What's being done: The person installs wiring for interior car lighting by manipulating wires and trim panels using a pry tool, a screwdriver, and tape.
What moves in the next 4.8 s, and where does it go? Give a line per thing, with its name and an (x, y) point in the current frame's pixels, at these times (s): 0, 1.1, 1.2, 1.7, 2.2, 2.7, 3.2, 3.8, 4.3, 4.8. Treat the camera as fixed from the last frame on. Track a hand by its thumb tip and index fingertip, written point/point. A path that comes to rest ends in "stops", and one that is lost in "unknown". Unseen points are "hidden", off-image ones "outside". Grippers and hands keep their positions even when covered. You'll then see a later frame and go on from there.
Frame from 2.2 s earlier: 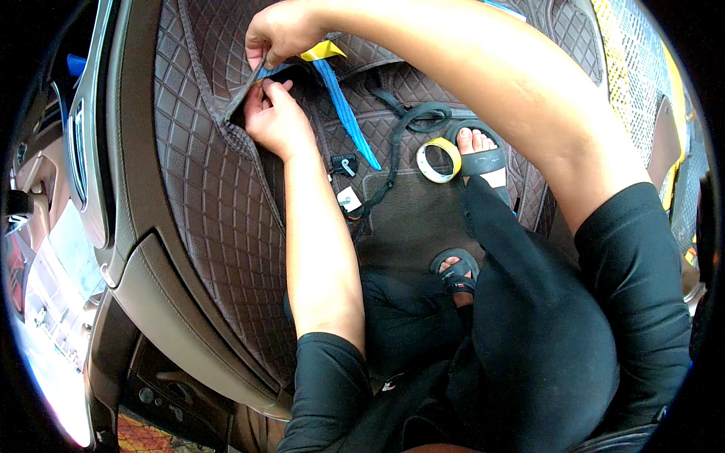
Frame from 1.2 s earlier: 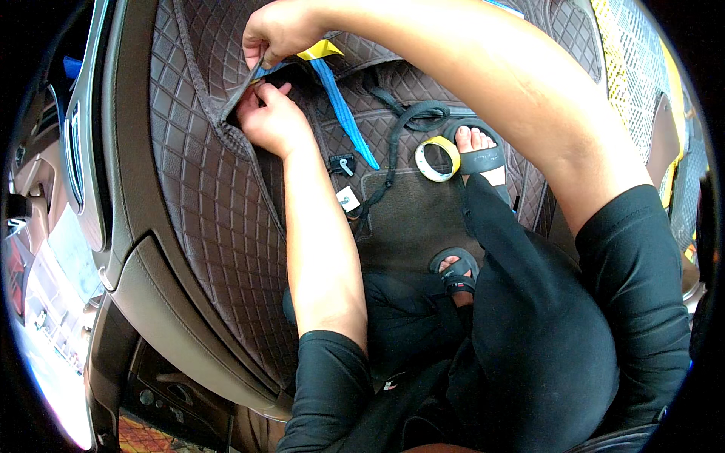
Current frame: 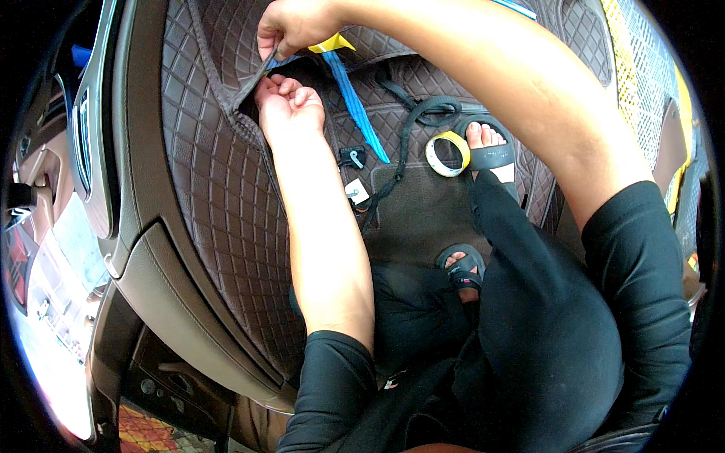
brown quilted floor mat: (240, 40) (240, 31) (243, 32) (403, 28) (404, 38) (391, 42) (395, 43) (394, 43) (395, 39) (385, 44)
long yellow tape backing strip: hidden (252, 115) (271, 141) (339, 326) (184, 336) (193, 335) (196, 333) (203, 330) (208, 328) (222, 327)
left hand: (260, 75)/(269, 77) (265, 120)/(272, 112) (284, 153)/(293, 143) (294, 356)/(285, 354) (184, 371)/(176, 369) (191, 369)/(184, 371) (192, 366)/(186, 369) (194, 362)/(190, 366) (197, 361)/(192, 365) (204, 362)/(201, 368)
right hand: (284, 59)/(270, 57) (282, 61)/(267, 60) (285, 59)/(271, 57) (286, 73)/(270, 62) (290, 118)/(280, 103) (259, 102)/(252, 105) (238, 124)/(238, 128) (220, 93)/(204, 117) (269, 123)/(274, 125) (227, 115)/(246, 110)

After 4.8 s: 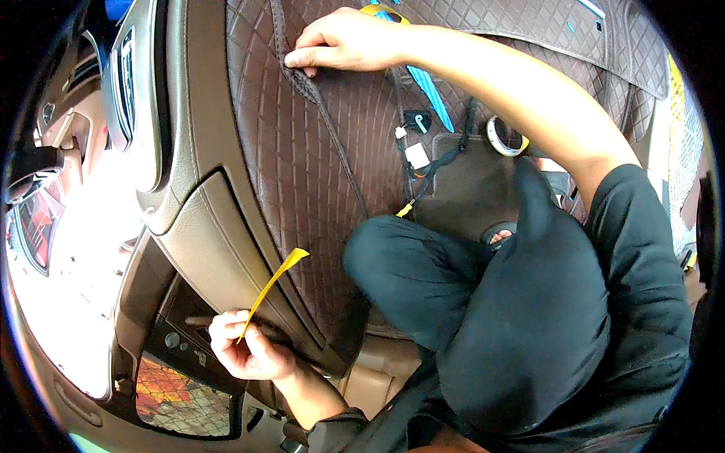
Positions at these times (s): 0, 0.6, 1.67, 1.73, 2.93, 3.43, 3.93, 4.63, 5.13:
brown quilted floor mat: (464, 14) (481, 2) stops
long yellow tape backing strip: (270, 287) (270, 296) (280, 286) (279, 281) (269, 287) (274, 281) (238, 288) (247, 283) (263, 271)
left hand: (248, 324)/(242, 330) (246, 325)/(241, 332) (258, 320)/(250, 323) (258, 319)/(251, 323) (252, 324)/(245, 328) (254, 321)/(250, 325) (228, 327)/(220, 328) (234, 319)/(224, 320) (248, 313)/(244, 313)
right hand: (291, 66)/(308, 64) (314, 21)/(320, 39) outside (253, 10)/outside (332, 52)/(308, 8) (289, 47)/outside (355, 140)/(343, 149) (369, 186)/(351, 179) (345, 158)/(338, 147)

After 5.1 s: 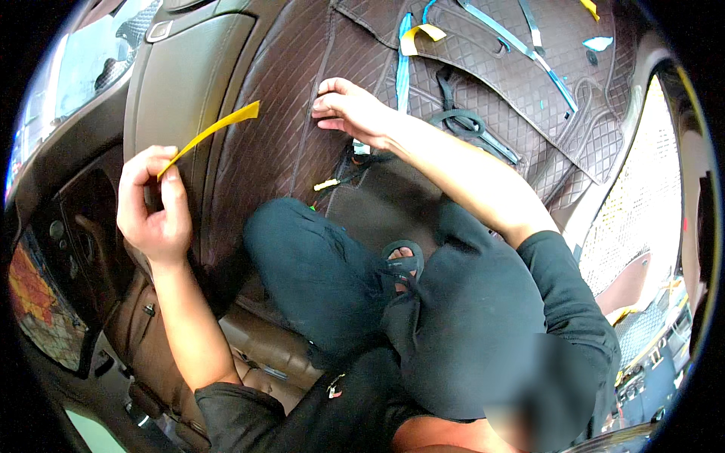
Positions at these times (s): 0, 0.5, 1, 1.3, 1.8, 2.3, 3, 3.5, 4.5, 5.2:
long yellow tape backing strip: (210, 130) (295, 183) (403, 150) (406, 66) (397, 94) hidden hidden hidden hidden hidden
thin curved blue film strip: (428, 9) (428, 9) (428, 9) (428, 9) (428, 9) (428, 9) (448, 3) (657, 69) hidden hidden
small yellow tape scrap: (589, 8) (589, 8) (589, 8) (589, 8) (589, 8) (589, 8) (589, 8) (589, 8) (650, 97) hidden
light blue film scrap: (598, 43) (598, 43) (598, 43) (598, 43) (598, 43) (598, 43) (598, 43) (598, 43) (598, 43) (696, 164)
left hand: (168, 165)/(165, 161) (248, 191)/(243, 181) (381, 143)/(385, 136) (362, 110)/(360, 88) (333, 120)/(333, 102) (182, 146)/(169, 106) (188, 100)/(172, 58) (219, 77)/(184, 43) (213, 86)/(177, 56) (197, 110)/(173, 68)
right hand: (318, 102)/(316, 94) (479, 54)/(482, 42) (458, 101)/(462, 82) (428, 67)/(424, 57) (416, 95)/(411, 88) (666, 160)/(689, 170) (445, 12)/(442, 7) (638, 87)/(642, 83) (642, 112)/(645, 106) (683, 157)/(695, 159)

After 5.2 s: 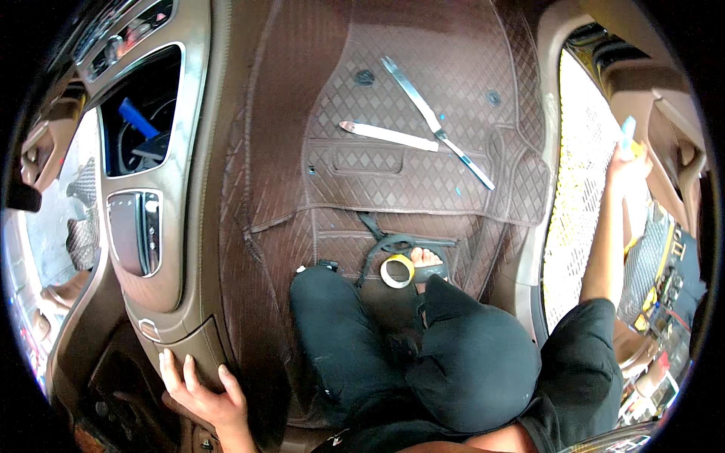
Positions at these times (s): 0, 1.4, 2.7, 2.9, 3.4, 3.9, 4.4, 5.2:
pointed metal pry tool: (389, 136) (375, 133) (446, 120) stops
forked metal pry tool: (412, 94) (404, 96) (463, 109) stops
left hand: (213, 372)/(181, 360) (210, 370)/(180, 358) (212, 365)/(182, 354) (208, 372)/(185, 368) (350, 415)/(346, 412) (277, 309)/(292, 288) (203, 132)/(225, 94) (198, 364)/(158, 350)
right hand: (612, 136)/(625, 129) (411, 149)/(414, 131) (395, 279)/(387, 264) (436, 254)/(431, 240) (488, 244)/(486, 232) (540, 179)/(551, 170) (536, 165)/(551, 161) unknown

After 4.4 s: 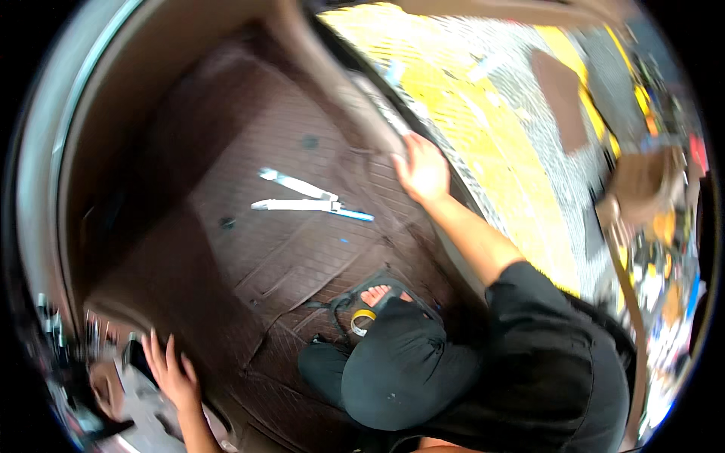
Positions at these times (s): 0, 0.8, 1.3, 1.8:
left hand: (177, 359)/(168, 340) outside (272, 452)/(249, 450) (269, 451)/(250, 446)
right hand: (399, 157)/(412, 136) (89, 344)/(73, 349) (202, 424)/(185, 417) (227, 436)/(221, 431)

